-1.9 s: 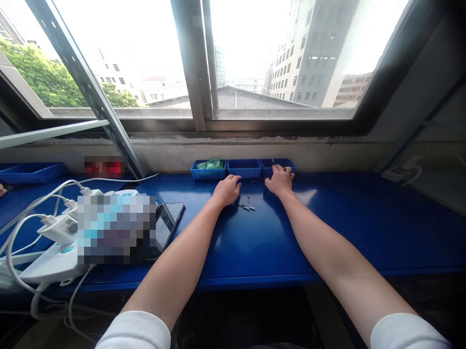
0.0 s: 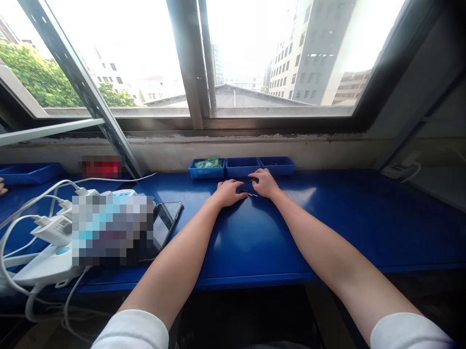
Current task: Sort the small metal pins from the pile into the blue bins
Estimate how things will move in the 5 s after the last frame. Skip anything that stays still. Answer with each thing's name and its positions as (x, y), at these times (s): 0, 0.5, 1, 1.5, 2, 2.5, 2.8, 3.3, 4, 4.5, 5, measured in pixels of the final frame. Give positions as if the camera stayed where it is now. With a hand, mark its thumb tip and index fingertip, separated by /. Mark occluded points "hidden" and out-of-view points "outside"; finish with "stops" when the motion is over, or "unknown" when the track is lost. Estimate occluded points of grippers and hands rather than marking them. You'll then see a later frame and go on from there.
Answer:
small metal pin: hidden hidden hidden (245, 187) (241, 181) (244, 179) (243, 181) (263, 161) hidden hidden hidden
left hand: (248, 194)/(245, 184) (248, 194)/(248, 192) (246, 192)/(244, 193) (245, 192)/(242, 193) (246, 187)/(244, 185) (245, 184)/(246, 184) (241, 181)/(244, 183) (239, 182)/(239, 176) (240, 185)/(240, 183) (242, 188)/(242, 186) (249, 194)/(244, 188)
right hand: (254, 182)/(248, 177) (253, 183)/(252, 185) (251, 181)/(246, 184) (246, 187)/(245, 185) (242, 184)/(243, 183) (244, 176)/(246, 177) (245, 181)/(244, 183) (263, 171)/(262, 163) (267, 177)/(271, 164) (269, 175)/(279, 157) (249, 182)/(246, 177)

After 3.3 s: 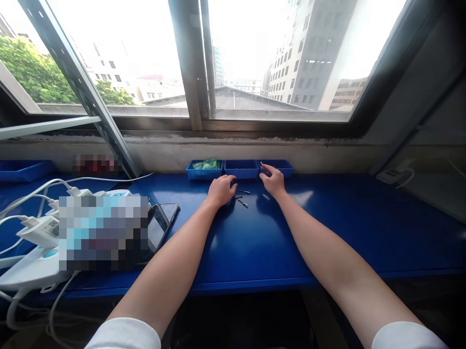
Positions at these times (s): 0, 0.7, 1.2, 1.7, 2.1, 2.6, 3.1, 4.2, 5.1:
small metal pin: hidden hidden hidden hidden hidden (242, 188) (239, 184) (265, 163) hidden
left hand: (237, 184)/(237, 178) (238, 188)/(238, 186) (240, 190)/(240, 188) (247, 197)/(242, 191) (244, 194)/(243, 191) (236, 187)/(242, 187) (237, 182)/(239, 184) (238, 186)/(235, 181) (237, 193)/(237, 187)
right hand: (261, 174)/(260, 165) (265, 180)/(270, 167) (268, 178)/(277, 160) (248, 185)/(244, 180) (242, 190)/(239, 190) (246, 189)/(245, 190) (241, 191)/(239, 183) (260, 180)/(269, 162) (268, 178)/(281, 166)

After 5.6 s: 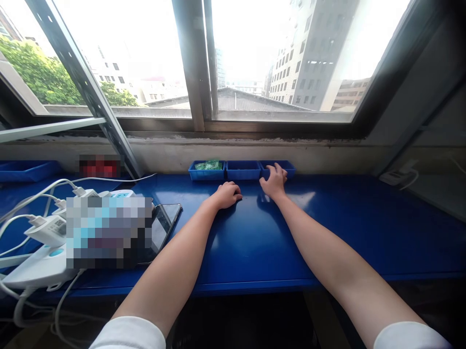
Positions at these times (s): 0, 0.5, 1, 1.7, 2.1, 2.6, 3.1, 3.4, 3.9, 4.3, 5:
small metal pin: hidden hidden hidden (239, 196) (239, 196) (239, 196) (239, 196) (239, 196) (239, 193) (241, 191) (246, 178)
left hand: (241, 196)/(239, 197) (241, 194)/(240, 194) (244, 187)/(243, 187) (239, 184)/(242, 182) (239, 186)/(241, 177) (236, 187)/(238, 187) (227, 186)/(231, 187) (227, 186)/(230, 185) (234, 193)/(241, 191) (239, 195)/(241, 193) (242, 188)/(242, 185)
right hand: (263, 178)/(266, 167) (243, 194)/(239, 191) (244, 185)/(243, 191) (247, 181)/(245, 181) (251, 179)/(247, 176) (267, 180)/(275, 165) (264, 181)/(271, 165) (246, 187)/(244, 181) (238, 197)/(238, 195) (241, 192)/(242, 194) (248, 180)/(247, 180)

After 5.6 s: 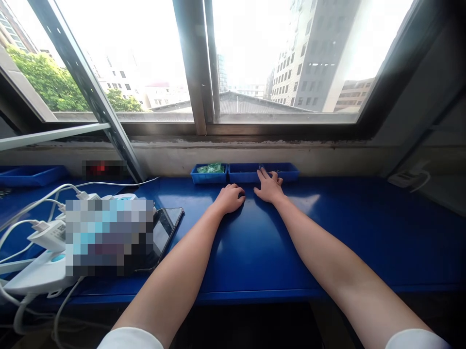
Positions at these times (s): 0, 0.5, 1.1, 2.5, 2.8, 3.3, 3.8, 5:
blue plastic bin: (209, 174) (209, 174) (209, 174) (209, 174) (209, 174) (209, 175) (207, 179) (247, 194)
bunch of small green plastic bags: (210, 169) (210, 169) (210, 169) (210, 169) (210, 169) (211, 169) (210, 175) (249, 190)
left hand: (245, 197)/(245, 194) (246, 196)/(245, 192) (245, 197)/(235, 189) (232, 194)/(230, 190) (227, 188)/(225, 178) (224, 187)/(217, 171) (224, 187)/(213, 174) (239, 183)/(227, 188)
right hand: (255, 188)/(258, 170) (255, 186)/(256, 171) (254, 192)/(261, 191) (261, 198)/(264, 191) (261, 198)/(264, 191) (261, 198)/(264, 191) (256, 199)/(261, 195) (257, 191)/(259, 185)

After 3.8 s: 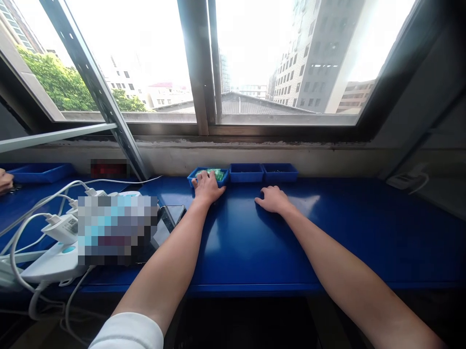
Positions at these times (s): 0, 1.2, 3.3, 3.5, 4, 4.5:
blue plastic bin: (208, 178) (247, 193) (250, 180) (250, 180) (251, 178) (253, 170)
bunch of small green plastic bags: (211, 174) (249, 190) (250, 196) (250, 197) stops
left hand: (225, 187)/(214, 173) (239, 182)/(228, 187) (232, 184)/(229, 182) (231, 184)/(229, 184) (234, 181)/(228, 185) (237, 182)/(231, 167)
right hand: (256, 198)/(261, 195) (256, 190)/(259, 184) unknown

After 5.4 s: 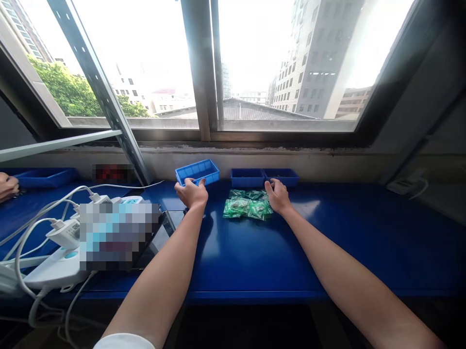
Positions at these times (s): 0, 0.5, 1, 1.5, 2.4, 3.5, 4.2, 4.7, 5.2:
blue plastic bin: (197, 174) (206, 182) (210, 179) stops
blue plastic bin: (248, 177) (248, 177) (248, 177) (248, 177) (248, 177) (253, 174) (257, 179) (246, 184) (243, 186)
left hand: (203, 179)/(195, 181) (214, 187)/(208, 177) (223, 192)/(215, 178) (239, 191)/(234, 182) (242, 185)/(239, 177) (240, 181)/(243, 179) (239, 188)/(240, 177) (259, 209)/(256, 188) (259, 212)/(257, 197)
right hand: (266, 183)/(269, 180) (263, 185)/(266, 183) (258, 191)/(259, 188) (253, 197)/(257, 189) (255, 191)/(257, 191) (269, 175)/(265, 176) (270, 176)/(274, 175) (260, 187)/(265, 178) (257, 195)/(261, 182)

